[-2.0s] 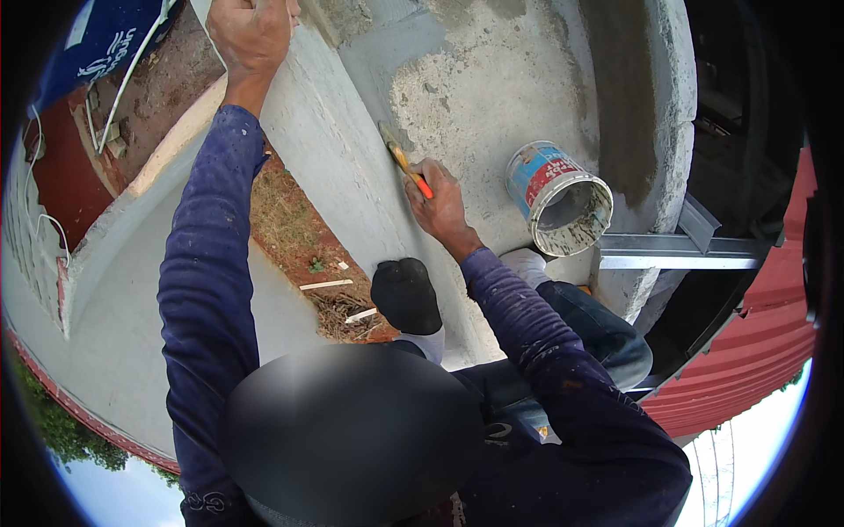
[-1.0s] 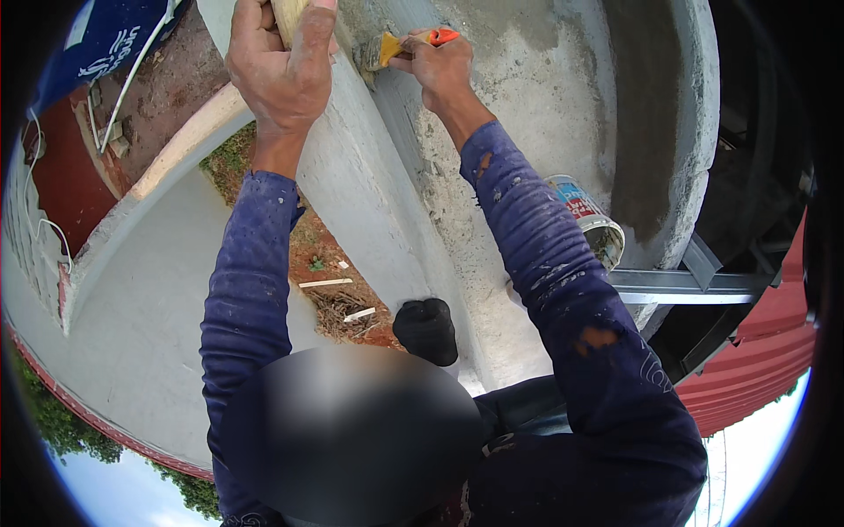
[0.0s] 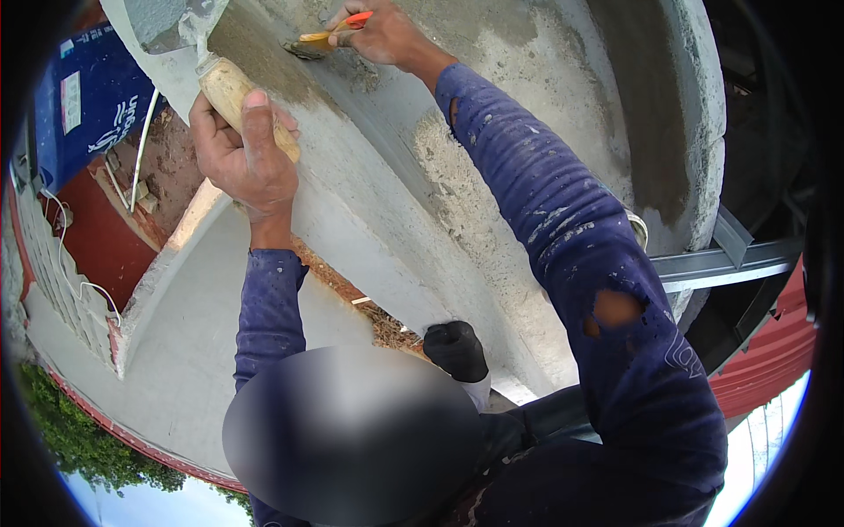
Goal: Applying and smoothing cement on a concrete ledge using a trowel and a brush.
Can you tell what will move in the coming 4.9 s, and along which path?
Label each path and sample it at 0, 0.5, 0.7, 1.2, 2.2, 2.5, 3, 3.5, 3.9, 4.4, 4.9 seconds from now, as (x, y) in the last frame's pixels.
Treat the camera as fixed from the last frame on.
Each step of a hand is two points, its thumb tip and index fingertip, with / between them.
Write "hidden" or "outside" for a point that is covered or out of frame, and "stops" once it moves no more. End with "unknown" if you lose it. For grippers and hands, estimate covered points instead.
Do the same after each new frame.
paintbrush with yellow and orange handle: (320, 37) (424, 178) (443, 206) (475, 263) (410, 158) (382, 116) (460, 236) (420, 164) (381, 101) (430, 49) (396, 144)
trowel with wooden handle: (210, 63) (215, 52) (215, 47) (215, 44) (245, 90) (245, 93) (244, 87) (239, 86) (238, 91) (242, 69) (245, 69)
left hand: (256, 92)/(239, 81) (257, 75)/(245, 69) (255, 71)/(243, 65) (256, 66)/(236, 59) (266, 86)/(240, 63) (267, 86)/(228, 61) (267, 85)/(226, 63) (264, 87)/(241, 68) (258, 92)/(236, 66) (270, 76)/(246, 61) (274, 75)/(249, 60)
right hand: (334, 39)/(335, 34) (442, 194)/(447, 187) (461, 223)/(467, 217) (486, 282)/(489, 279) outside (399, 128)/(407, 117) (470, 236)/(468, 224) (282, 8)/(294, 6) (397, 109)/(405, 101) (441, 54)/(451, 53) (415, 153)/(415, 139)

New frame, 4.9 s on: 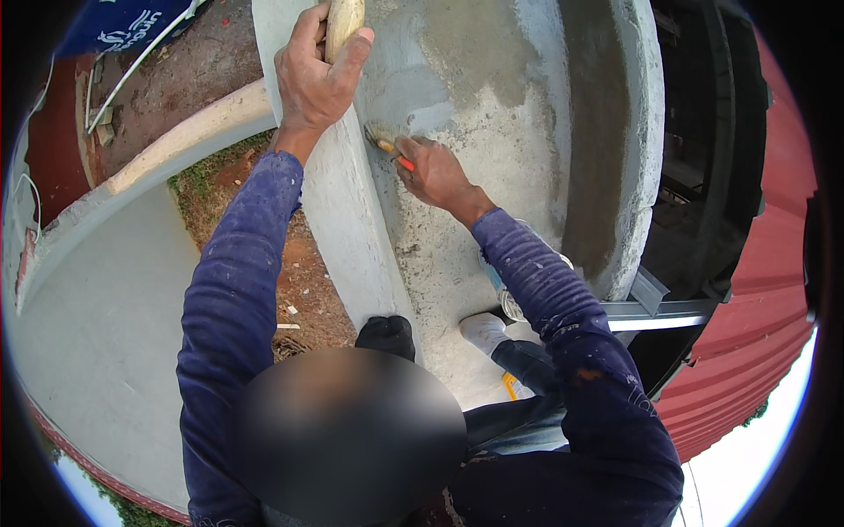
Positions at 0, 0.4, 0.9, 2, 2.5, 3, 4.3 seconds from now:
paintbrush with yellow and orange handle: (388, 146) (392, 36) (400, 187) (458, 311) (417, 276) (434, 330) (403, 84)
trowel with wooden handle: (346, 16) (347, 20) (338, 42) (325, 69) hidden hidden (341, 3)
left hand: (370, 32)/(346, 14) (373, 33)/(349, 13) (369, 30)/outside (335, 17)/outside (347, 20)/outside unknown
right hand: (401, 159)/(406, 148) (394, 39)/(396, 32) (415, 201)/(411, 188) (462, 312)/(464, 311) (423, 286)/(428, 283) (441, 338)/(444, 336) (417, 100)/(419, 89)

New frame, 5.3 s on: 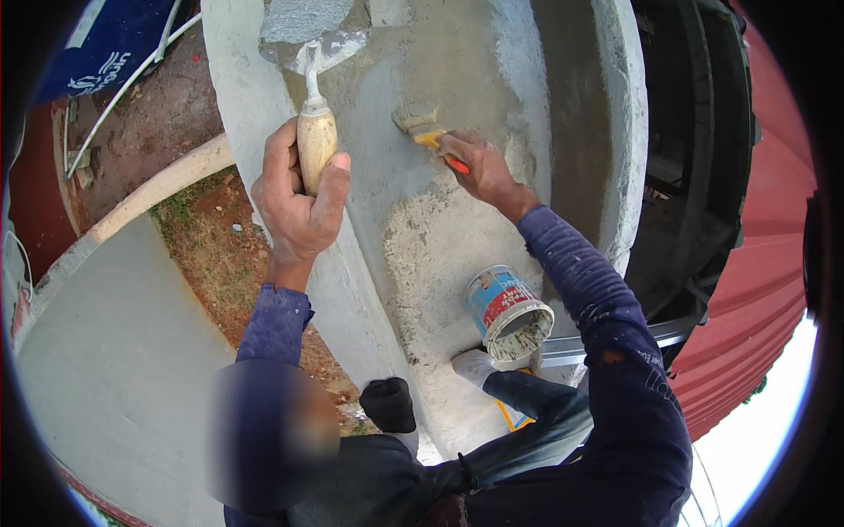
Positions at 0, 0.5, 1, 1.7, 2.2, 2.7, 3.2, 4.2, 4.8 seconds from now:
paintbrush with yellow and orange handle: (427, 137) (455, 76) (435, 160) (419, 118) (378, 169) (378, 149) (378, 129) (373, 123) (370, 50)
right hand: (450, 155)/(446, 145) (452, 77)/(462, 77) (437, 180)/(436, 170) (421, 119)/(432, 126) (384, 178)/(382, 167) (361, 5)/(367, 10) (390, 133)/(392, 123) (387, 112)/(384, 101) (371, 51)/(364, 36)

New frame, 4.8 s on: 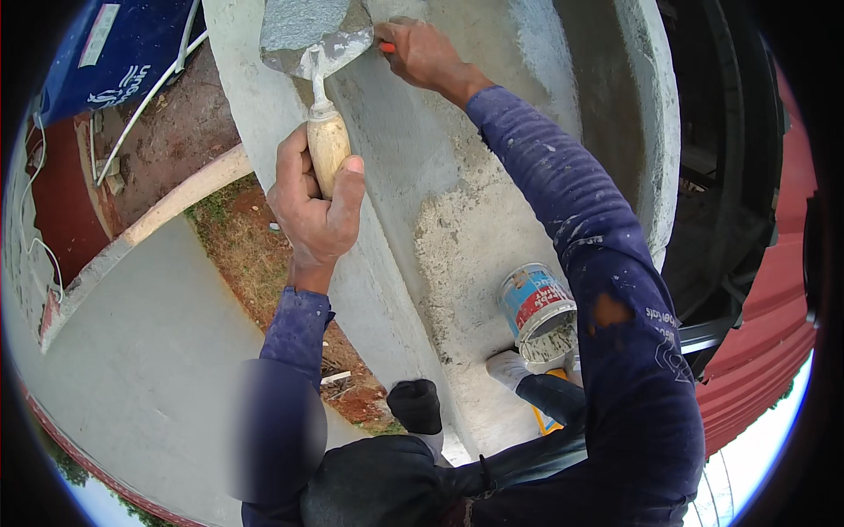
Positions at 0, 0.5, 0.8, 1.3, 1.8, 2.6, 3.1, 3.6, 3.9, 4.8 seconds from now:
paintbrush with yellow and orange handle: (386, 47) (356, 65) (352, 14) (395, 77) (376, 66) (360, 61) (385, 82) (398, 38) (411, 11) (432, 152)
right hand: (388, 49)/(379, 34) (370, 64)/(368, 52) (355, 28)/(354, 15) (404, 76)/(412, 69) (387, 80)/(387, 66) (362, 55)/(373, 49) (397, 97)/(398, 85) (402, 32)/(407, 34) (405, 19)/(409, 9) (452, 157)/(443, 146)

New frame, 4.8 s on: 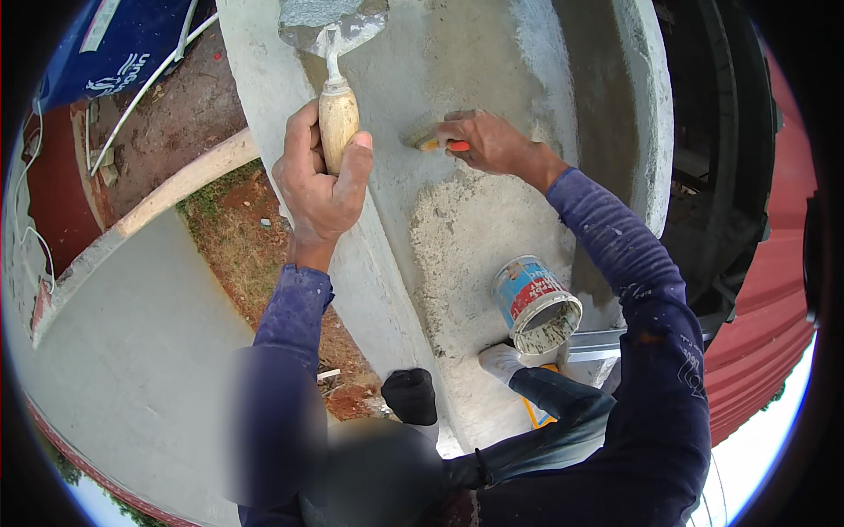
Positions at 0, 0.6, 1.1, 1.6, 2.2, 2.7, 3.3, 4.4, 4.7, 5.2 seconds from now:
paintbrush with yellow and orange handle: (431, 141) (389, 57) (407, 152) (442, 262) (453, 268) (475, 323) (496, 335) stops
trowel with wooden handle: (335, 78) (321, 72) (316, 66) (320, 72) (317, 42) (423, 203) (583, 352) (465, 217) (436, 242) (501, 317)
small paint bucket of cement: (538, 304) (538, 304) (538, 304) (538, 304) (538, 304) (538, 304) (551, 326) (565, 329) (561, 328) (515, 257)
left hand: (362, 135)/(332, 104) (357, 132)/(331, 101) (362, 127)/(334, 98) (359, 118)/(338, 91) (365, 118)/(337, 93) (467, 294)/(454, 276) (519, 310)/(522, 280) (544, 305)/(585, 307) (510, 321)/(554, 322) (482, 239)/(499, 214)
right hand: (451, 146)/(442, 135) (407, 69)/(406, 58) (426, 172)/(427, 156) (451, 271)/(454, 261) (468, 270)/(463, 253) (469, 325)/(479, 314) (569, 388)/(587, 375) (498, 314)/(499, 304) (490, 342)/(470, 324) (526, 392)/(516, 370)

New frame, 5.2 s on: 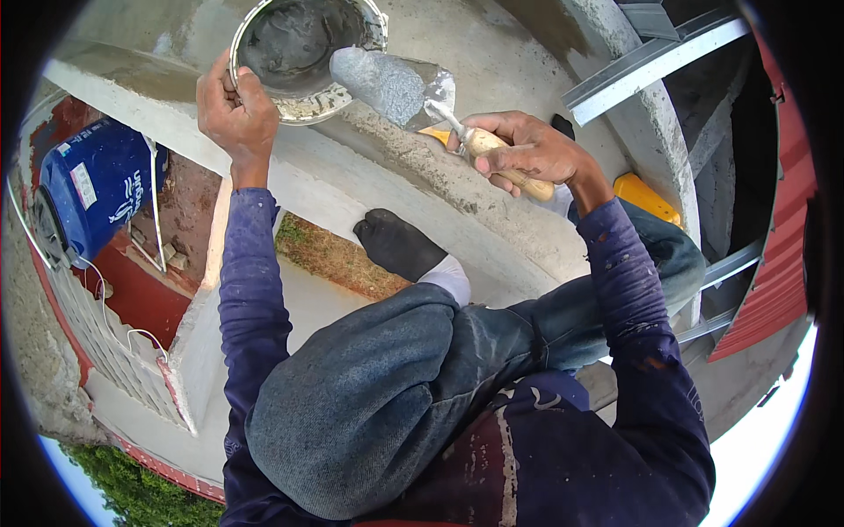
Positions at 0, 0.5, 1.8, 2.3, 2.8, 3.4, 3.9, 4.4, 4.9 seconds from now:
paintbrush with yellow and orange handle: (435, 133) (435, 133) (427, 137) (463, 157) (506, 223) (502, 212) (414, 153) (439, 184) (523, 253)
trowel with wooden handle: (448, 119) (491, 220) (417, 39) hidden hidden hidden hidden hidden hidden
small paint bucket of cement: (307, 53) (344, 48) (418, 26) hidden hidden hidden hidden hidden hidden
left hand: (244, 71)/(235, 52) (293, 43)/(280, 29) (316, 214)/(296, 208) (356, 201)/(308, 201) (344, 199)/(305, 200) (349, 194)/(303, 198) (346, 201)/(304, 202) (345, 201)/(304, 202) unknown
right hand: (480, 167)/(455, 149) (504, 256)/(507, 230) (443, 138)/(443, 129) (476, 166)/(471, 160) (511, 230)/(507, 224) (509, 211)/(505, 208) (414, 150)/(422, 148) (450, 193)/(444, 187) (531, 265)/(528, 257)

